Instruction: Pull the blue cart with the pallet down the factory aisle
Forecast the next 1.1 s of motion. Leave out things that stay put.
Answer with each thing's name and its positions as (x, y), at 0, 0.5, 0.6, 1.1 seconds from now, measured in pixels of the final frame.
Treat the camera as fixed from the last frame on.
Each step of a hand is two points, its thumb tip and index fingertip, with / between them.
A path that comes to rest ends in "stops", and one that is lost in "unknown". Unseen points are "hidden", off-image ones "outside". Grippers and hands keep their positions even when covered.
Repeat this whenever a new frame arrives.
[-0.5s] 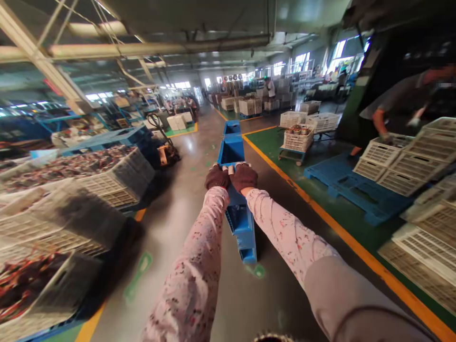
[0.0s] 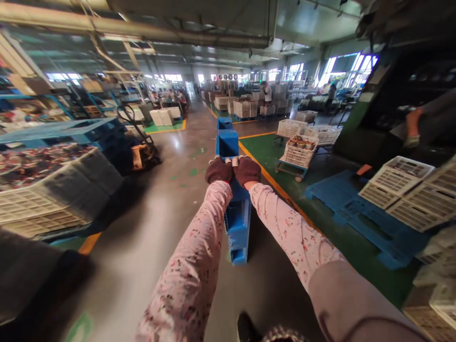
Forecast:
blue plastic pallet: (232, 181) (230, 153) (228, 148) (223, 135)
left hand: (225, 159)/(220, 161) (229, 139)/(224, 139) (227, 135)/(222, 136) (218, 125)/(215, 128)
right hand: (232, 159)/(236, 163) (235, 137)/(237, 142) (232, 134)/(234, 139) (222, 125)/(224, 129)

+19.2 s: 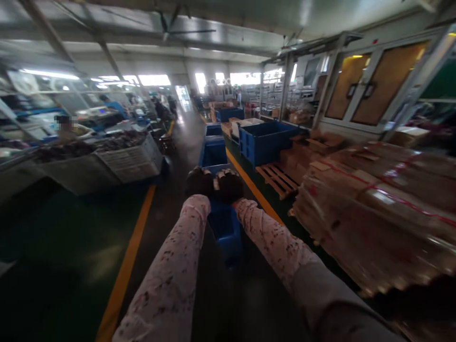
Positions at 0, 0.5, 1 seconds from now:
blue plastic pallet: (218, 185) (217, 165) (215, 151)
left hand: (205, 171)/(203, 174) (209, 151)/(207, 154) (208, 142)/(207, 144)
right hand: (215, 180)/(218, 175) (220, 159)/(221, 156) (217, 148)/(217, 148)

